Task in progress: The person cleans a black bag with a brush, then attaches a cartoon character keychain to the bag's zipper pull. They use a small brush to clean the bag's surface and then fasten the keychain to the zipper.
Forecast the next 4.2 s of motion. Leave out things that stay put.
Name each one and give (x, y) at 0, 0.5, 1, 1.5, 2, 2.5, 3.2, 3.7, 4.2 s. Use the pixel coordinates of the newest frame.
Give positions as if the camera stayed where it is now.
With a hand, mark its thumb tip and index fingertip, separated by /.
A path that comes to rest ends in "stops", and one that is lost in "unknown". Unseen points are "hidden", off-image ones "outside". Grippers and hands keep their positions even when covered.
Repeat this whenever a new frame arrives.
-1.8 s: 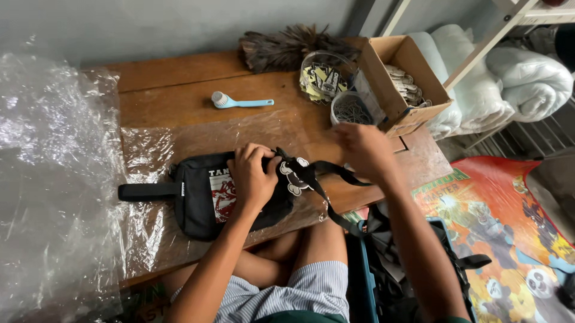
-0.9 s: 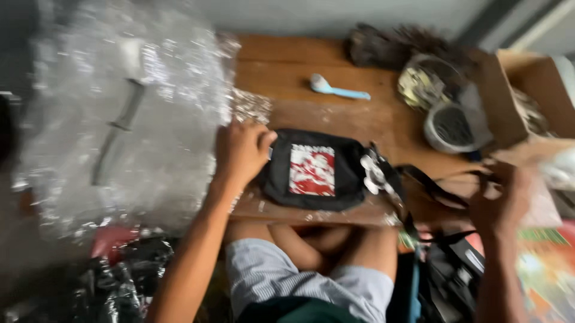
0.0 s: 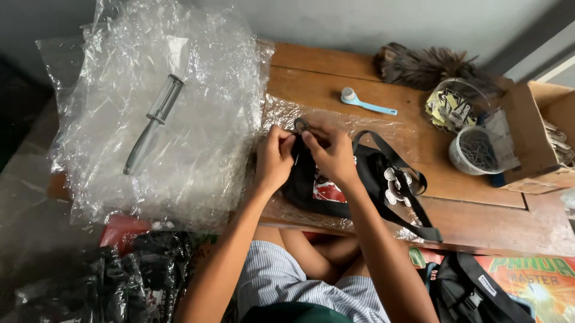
black Tanjiro pouch: (332, 182) (332, 183) (331, 182) (331, 183) (336, 185) (339, 177) (341, 179) (345, 181) (340, 182)
black shoulder strap: (404, 179) (405, 177) (405, 177) (407, 172) (417, 172) (385, 138) (373, 123) (360, 125) (400, 147)
left hand: (292, 135)/(288, 137) (300, 138)/(295, 139) (299, 139)/(295, 142) (296, 141)/(292, 146) (302, 147)/(291, 140) (306, 147)/(305, 135) (295, 150)/(307, 148) (309, 154)/(317, 145) (324, 156)/(314, 143)
right hand: (302, 132)/(303, 124) (304, 138)/(307, 129) (303, 140)/(305, 137) (298, 144)/(301, 139) (311, 155)/(316, 140) (402, 149)/(405, 128) (367, 144)/(388, 100) (365, 133)/(366, 115) (361, 165)/(363, 146)

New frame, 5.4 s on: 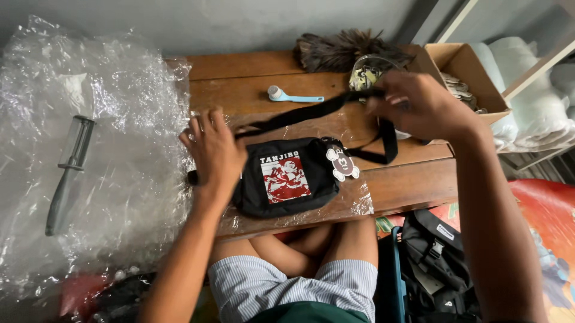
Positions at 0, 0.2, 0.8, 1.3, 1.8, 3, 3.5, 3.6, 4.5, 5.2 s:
black Tanjiro pouch: (284, 178) (288, 177) (288, 157) (281, 164) (264, 173) (258, 186) (268, 188) (268, 189) (283, 179) (279, 176)
black shoulder strap: (337, 101) (335, 78) (358, 42) (310, 73) (270, 177) hidden hidden hidden hidden hidden
left hand: (233, 137)/(224, 124) (286, 150)/(287, 152) (291, 128)/(294, 134) (296, 154)/(295, 157) (282, 194)/(282, 196) (296, 229)/(294, 223) (300, 242)/(302, 234) (308, 239)/(299, 231) (331, 218)/(312, 193) (325, 190)/(320, 169)
right hand: (371, 106)/(370, 103) (363, 69)/(362, 80) outside/(412, 22) (303, 84)/(312, 51) (283, 166)/(283, 159) (253, 178)/(261, 172) (257, 177)/(263, 183) (253, 182)/(259, 185) (363, 190)/(362, 162) (346, 180)/(345, 170)

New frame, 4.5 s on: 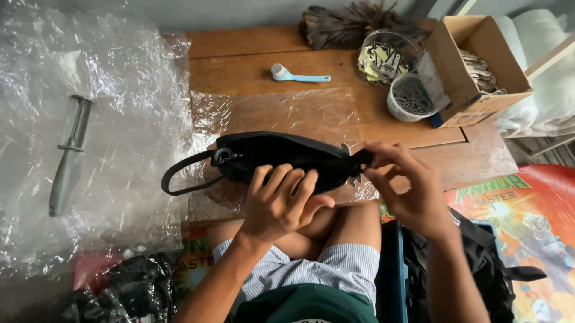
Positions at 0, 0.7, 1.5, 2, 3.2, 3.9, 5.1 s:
black Tanjiro pouch: (283, 161) (280, 158) (284, 156) (271, 162) (284, 142) (281, 135) (281, 141)
left hand: (333, 202)/(314, 176) (328, 174)/(323, 151) (318, 166)/(304, 169) (356, 169)/(325, 157) (329, 156)/(317, 150) (325, 166)/(329, 167) (327, 171)/(327, 159)
right hand: (369, 174)/(369, 144) (350, 163)/(350, 153) (352, 156)/(353, 153) (349, 159)/(349, 157) (349, 153)/(352, 142) (347, 157)/(336, 145) (322, 87)/(318, 74)

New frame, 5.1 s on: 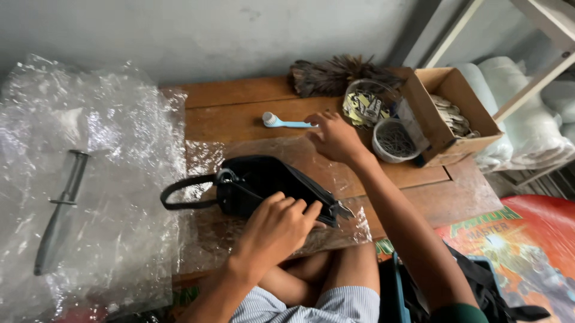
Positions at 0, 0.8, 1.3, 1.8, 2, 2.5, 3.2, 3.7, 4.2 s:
black Tanjiro pouch: (271, 188) (273, 178) (275, 193) (278, 201) (282, 199) (298, 200) (283, 180) (274, 193) (274, 191)
small light blue brush: (288, 124) (339, 164) (348, 204) (340, 208) (352, 191) (351, 143) (351, 137) (368, 143) (342, 127)
cartoon character keychain tag: (342, 211) hidden hidden hidden hidden hidden (335, 153) (343, 170) hidden
left hand: (317, 217)/(316, 205) (299, 206)/(306, 195) (242, 206)/(227, 173) (233, 201)/(230, 192) (231, 200)/(229, 182) (252, 186)/(254, 178) (232, 168)/(238, 159) (222, 168)/(229, 154) (232, 160)/(238, 151)
right hand: (310, 133)/(306, 121) (330, 196)/(347, 163) (321, 206)/(346, 198) (329, 207)/(341, 198) (325, 195)/(342, 189) (325, 160)/(346, 159) (339, 160)/(354, 150) (353, 157)/(367, 156) (322, 161)/(335, 150)

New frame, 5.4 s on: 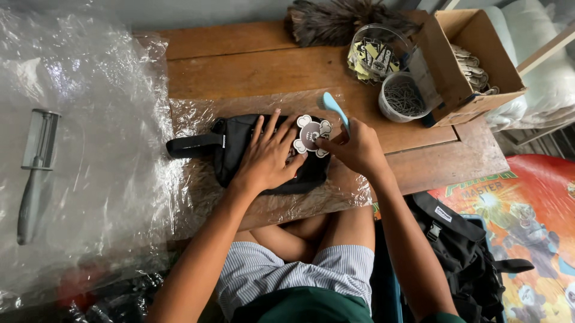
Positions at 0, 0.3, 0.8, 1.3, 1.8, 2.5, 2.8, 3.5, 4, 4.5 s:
black Tanjiro pouch: (271, 154) (271, 154) (269, 156) (269, 155) (274, 155) (282, 132) (277, 96) (278, 73) (275, 87) (291, 120)
small light blue brush: (339, 110) (338, 109) (327, 114) (319, 120) (313, 117) (339, 83) (343, 42) (322, 45) (341, 45) (348, 98)
clear plastic packaging bag: (268, 163) (268, 163) (268, 163) (268, 163) (268, 163) (268, 163) (268, 163) (265, 160) (267, 163) (272, 178)
cartoon character keychain tag: (313, 135) (311, 138) (314, 135) (312, 137) (309, 135) (321, 106) (317, 64) (315, 54) (338, 108) (338, 108)
left hand: (305, 157)/(298, 129) (309, 157)/(300, 133) (306, 162)/(297, 122) (303, 167)/(300, 131) (279, 152)/(264, 120) (236, 112)/(229, 102) (237, 81)/(220, 56) (287, 164)/(266, 129) (281, 159)/(264, 135) (279, 160)/(266, 140)
right hand: (317, 145)/(341, 138) (315, 145)/(341, 134) (305, 146)/(334, 138) (301, 157)/(328, 142) (294, 155)/(325, 139) (307, 128)/(345, 102) (305, 93)/(345, 68) (304, 73)/(334, 57) (312, 91)/(341, 74) (329, 128)/(354, 117)

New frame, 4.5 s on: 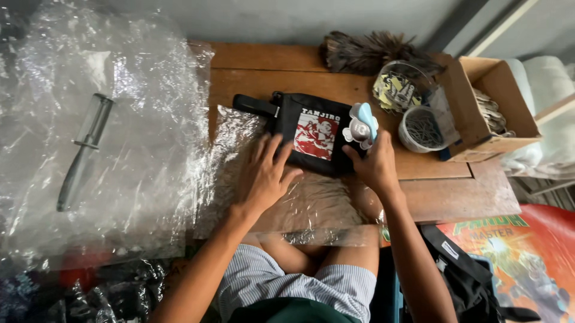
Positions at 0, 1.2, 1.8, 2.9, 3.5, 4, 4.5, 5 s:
black Tanjiro pouch: (316, 134) (320, 125) (316, 125) (393, 174) (379, 193) (388, 199) (360, 226) (343, 210)
small light blue brush: (369, 122) (425, 165) (424, 196) stops
clear plastic packaging bag: (292, 184) (303, 179) (298, 173) (282, 107) (281, 113) (286, 112) (288, 120) (294, 127)
cartoon character keychain tag: (359, 129) (359, 129) (359, 129) (387, 216) (377, 233) (382, 240) (355, 278) (341, 250)
left hand: (299, 169)/(290, 149) (315, 177)/(302, 142) (311, 193)/(279, 162) (310, 185)/(307, 170) (294, 167)/(291, 160) (293, 155)/(289, 159) (293, 132)/(289, 141) (319, 185)/(313, 166)
right hand: (348, 147)/(373, 140) (418, 168)/(425, 166) (348, 126)/(350, 113) (398, 202)/(413, 194) (393, 223)/(410, 218) (400, 233)/(419, 224) (377, 270)/(399, 257) (360, 243)/(373, 233)

